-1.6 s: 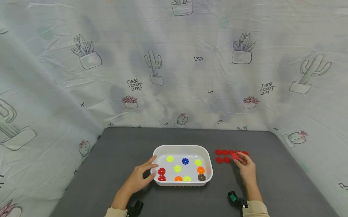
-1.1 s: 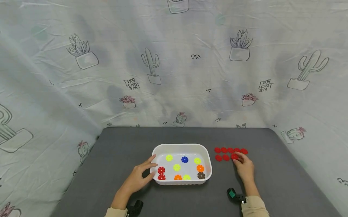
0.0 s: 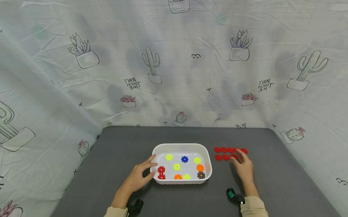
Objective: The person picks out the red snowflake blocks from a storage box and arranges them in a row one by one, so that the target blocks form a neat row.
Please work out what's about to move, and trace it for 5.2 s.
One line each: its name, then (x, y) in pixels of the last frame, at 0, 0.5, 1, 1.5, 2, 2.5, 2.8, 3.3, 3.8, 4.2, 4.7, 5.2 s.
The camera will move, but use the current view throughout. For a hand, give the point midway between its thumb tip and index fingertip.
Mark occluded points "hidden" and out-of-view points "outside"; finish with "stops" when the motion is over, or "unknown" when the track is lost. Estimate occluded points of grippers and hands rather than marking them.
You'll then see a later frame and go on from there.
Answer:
red snowflake block: (161, 170) (161, 170) (161, 170) (161, 170) (161, 170) (161, 170) (161, 170) (162, 170) (162, 169) (163, 165) (164, 163) (175, 157)
right hand: (233, 154) (223, 150) (200, 150) (173, 151) (160, 157) (158, 167) (158, 170) (158, 170) (159, 171) (160, 167) (161, 164) (173, 158)

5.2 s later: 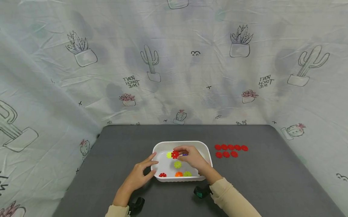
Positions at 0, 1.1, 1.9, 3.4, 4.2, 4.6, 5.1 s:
red snowflake block: (175, 155) (231, 148) (242, 152) hidden (242, 154) stops
right hand: (173, 155) (231, 148) (243, 153) (223, 148) (175, 160) (162, 171) (159, 175)

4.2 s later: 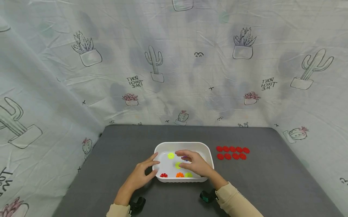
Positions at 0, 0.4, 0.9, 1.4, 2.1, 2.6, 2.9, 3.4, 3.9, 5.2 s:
red snowflake block: (164, 175) (164, 175) (164, 175) (164, 175) (164, 174) (165, 171) (166, 170) (171, 165) (187, 151) (248, 154)
right hand: (176, 160) (163, 171) (160, 174) (160, 177) (160, 177) (161, 175) (164, 172) (169, 166) (185, 152) (248, 154)

